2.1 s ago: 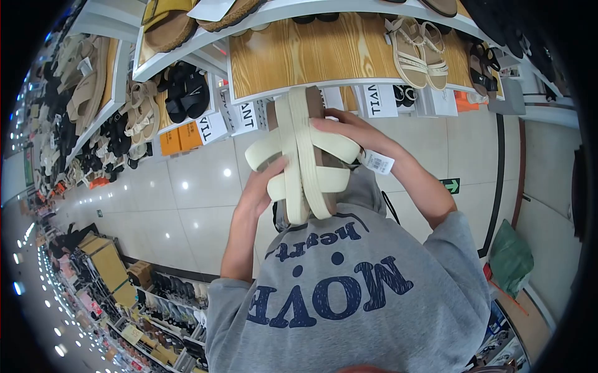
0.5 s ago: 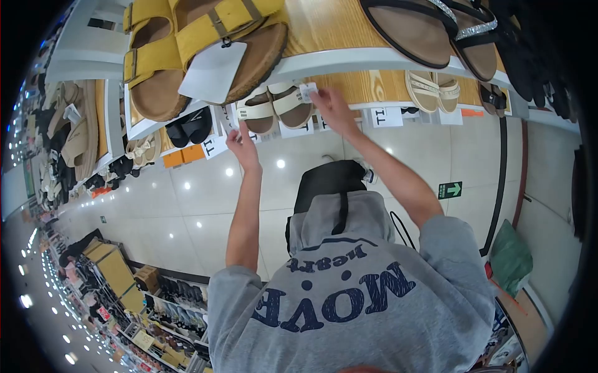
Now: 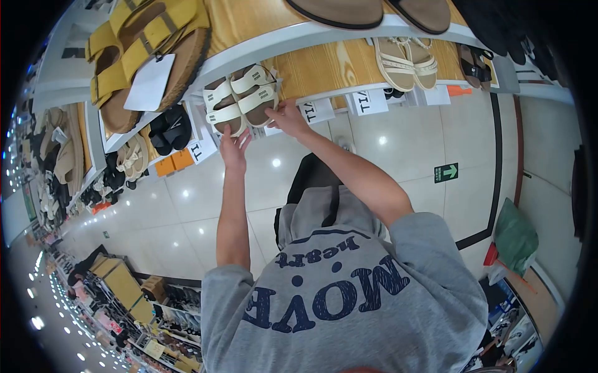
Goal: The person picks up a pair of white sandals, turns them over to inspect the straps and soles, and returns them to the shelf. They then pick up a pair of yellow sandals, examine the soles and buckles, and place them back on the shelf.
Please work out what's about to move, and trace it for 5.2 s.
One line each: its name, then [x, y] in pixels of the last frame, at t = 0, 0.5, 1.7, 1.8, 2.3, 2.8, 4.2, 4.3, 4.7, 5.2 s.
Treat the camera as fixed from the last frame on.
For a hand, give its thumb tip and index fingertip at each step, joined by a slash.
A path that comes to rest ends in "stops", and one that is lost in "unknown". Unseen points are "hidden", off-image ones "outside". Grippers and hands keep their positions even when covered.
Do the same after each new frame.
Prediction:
yellow buckled sandal: [114, 75] [114, 75] [114, 75] [114, 75] [106, 91] [132, 160] [121, 191] stops
left hand: [227, 126]/[235, 124] [226, 119]/[236, 128] [79, 127]/[59, 108] [98, 111]/[80, 82] [93, 128]/[74, 116] [155, 203]/[127, 184] [89, 201]/[93, 186] [91, 201]/[92, 189] [85, 205]/[87, 195] [87, 196]/[91, 186]
right hand: [265, 110]/[278, 107] [260, 114]/[274, 101] [107, 88]/[92, 53] [112, 96]/[102, 58] [117, 87]/[115, 60] [80, 229]/[98, 116] [118, 223]/[109, 151] [122, 224]/[113, 153] [119, 226]/[108, 157] [117, 221]/[111, 150]

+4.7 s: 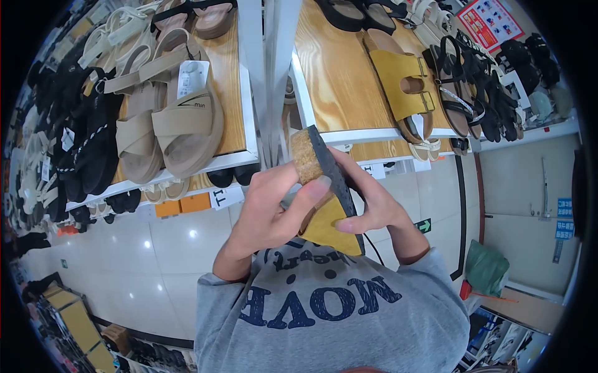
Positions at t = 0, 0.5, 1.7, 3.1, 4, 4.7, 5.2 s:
yellow buckled sandal: [327, 192] [331, 189] [337, 179] [328, 194] [314, 210] [328, 201] [335, 195]
left hand: [322, 186]/[324, 175] [319, 176]/[320, 168] [326, 185]/[328, 168] [315, 193]/[308, 202] [301, 248]/[278, 237] [296, 247]/[276, 226] [321, 241]/[299, 209]
right hand: [335, 228]/[323, 149] [343, 219]/[327, 144] [343, 220]/[343, 140] [331, 220]/[329, 160] [333, 220]/[330, 159] [382, 199]/[358, 158] [387, 204]/[378, 154]

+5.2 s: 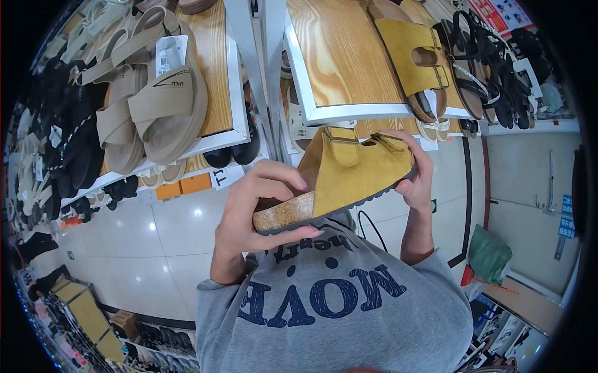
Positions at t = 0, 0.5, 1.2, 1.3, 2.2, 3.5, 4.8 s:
yellow buckled sandal: [335, 180] [334, 182] [338, 181] [342, 178] [352, 174] [329, 186] [366, 188]
left hand: [318, 233]/[292, 197] [297, 232]/[296, 196] [299, 231]/[298, 208] [307, 231]/[305, 203] [298, 214]/[292, 185] [285, 208]/[280, 195] [334, 235]/[314, 157]
right hand: [395, 191]/[386, 132] [378, 208]/[389, 142] [374, 215]/[390, 165] [379, 211]/[398, 157] [402, 194]/[411, 138] [332, 215]/[351, 139] [433, 214]/[405, 122]

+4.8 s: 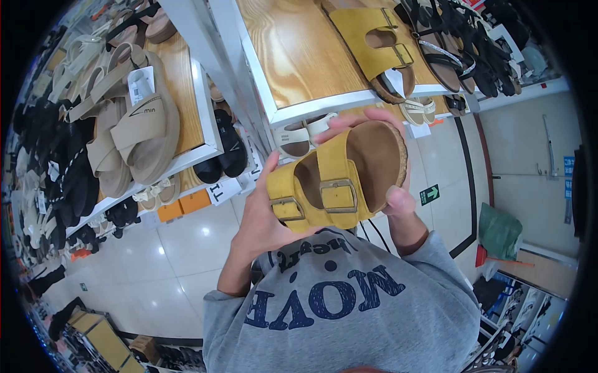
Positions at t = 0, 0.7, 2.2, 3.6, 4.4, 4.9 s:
yellow buckled sandal: [336, 179] [309, 187] [325, 171] [303, 187] [253, 132] [296, 102]
left hand: [321, 232]/[286, 157] [270, 194]/[252, 187] [266, 170]/[258, 138] [301, 194]/[292, 168] [143, 182]/[152, 160] [293, 205]/[297, 182]
right hand: [400, 192]/[361, 105] [345, 168]/[351, 142] [400, 151]/[390, 138] [312, 205]/[302, 162] [355, 163]/[348, 106] [366, 98]/[370, 48]

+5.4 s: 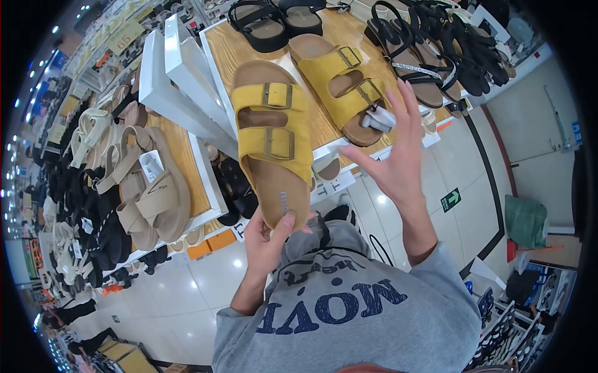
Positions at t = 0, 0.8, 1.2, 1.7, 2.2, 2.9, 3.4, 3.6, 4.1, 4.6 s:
yellow buckled sandal: [273, 140] [302, 122] [362, 104] [353, 88] stops
yellow buckled sandal with tag: [339, 86] [413, 131] [446, 132] [414, 186] [319, 238] [294, 268] [296, 271] [294, 272] [288, 276] [287, 262]
left hand: [290, 216]/[292, 196] [313, 182]/[325, 172] [377, 137]/[389, 144] [344, 234]/[349, 163] [289, 260]/[262, 224] [300, 283]/[265, 242] [269, 283]/[262, 240] [267, 277]/[261, 241] [263, 282]/[258, 247] [305, 277]/[260, 244]
right hand: [348, 142]/[387, 92] [446, 171]/[451, 138] [486, 175]/[474, 145] [484, 204]/[467, 156] [379, 265]/[368, 218] [279, 276]/[260, 242] [274, 269]/[252, 237] [271, 276]/[250, 239] [272, 292]/[248, 247] [292, 284]/[254, 239]

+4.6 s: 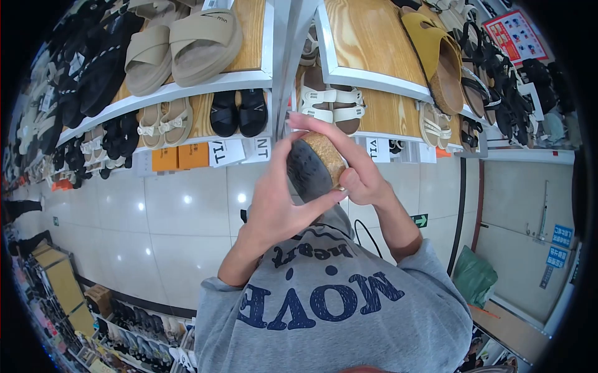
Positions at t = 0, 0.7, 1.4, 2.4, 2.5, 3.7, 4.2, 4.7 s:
yellow buckled sandal with tag: [318, 171] [311, 151] [307, 158] [341, 171] [344, 174] [350, 172] [362, 183] [376, 127]
left hand: [335, 195]/[300, 134] [299, 181]/[238, 120] [303, 187]/[231, 125] [348, 211]/[320, 148] [348, 214]/[327, 152] [287, 199]/[284, 155] [316, 245]/[319, 186] [342, 204]/[336, 145]
right hand: [357, 179]/[306, 119] [351, 188]/[361, 155] [360, 189]/[362, 162] [323, 183]/[326, 149] [326, 183]/[327, 152] [386, 153]/[394, 130] [394, 145]/[408, 130] [425, 121]/[441, 91]

